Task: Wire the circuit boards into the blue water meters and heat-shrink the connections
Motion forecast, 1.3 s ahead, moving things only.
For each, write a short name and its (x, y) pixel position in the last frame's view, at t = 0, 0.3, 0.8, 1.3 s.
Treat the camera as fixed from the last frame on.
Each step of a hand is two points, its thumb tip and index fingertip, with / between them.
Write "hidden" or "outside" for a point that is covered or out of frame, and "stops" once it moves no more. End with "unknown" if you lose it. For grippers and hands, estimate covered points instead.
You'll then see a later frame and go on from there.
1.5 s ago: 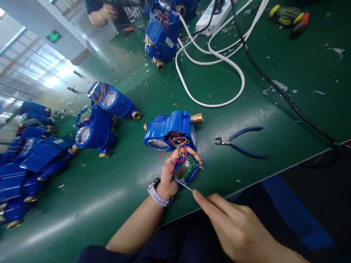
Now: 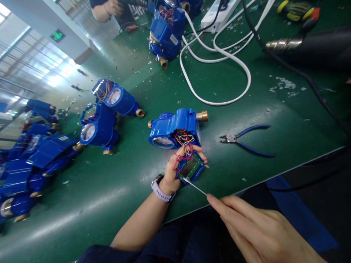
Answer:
right hand: (234, 213)/(206, 197) (242, 222)/(208, 201) (239, 217)/(208, 200) (226, 210)/(202, 194)

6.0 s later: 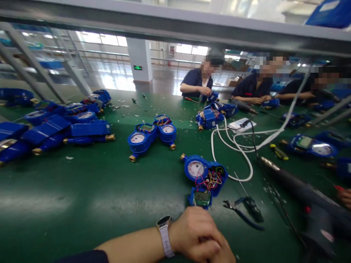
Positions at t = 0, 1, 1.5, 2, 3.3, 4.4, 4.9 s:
green circuit board with LCD in blue holder: (202, 198) (196, 196) (195, 194) (195, 197) (195, 199) stops
left hand: (217, 248)/(216, 248) (189, 190)/(185, 192) (187, 188)/(185, 190) (188, 187)/(186, 192) (194, 192)/(182, 199) stops
right hand: (199, 245)/(195, 234) (199, 243)/(194, 234) (197, 242)/(193, 234) (197, 242)/(193, 234) (188, 242)/(192, 238) (189, 243)/(194, 239) (190, 244)/(194, 238)

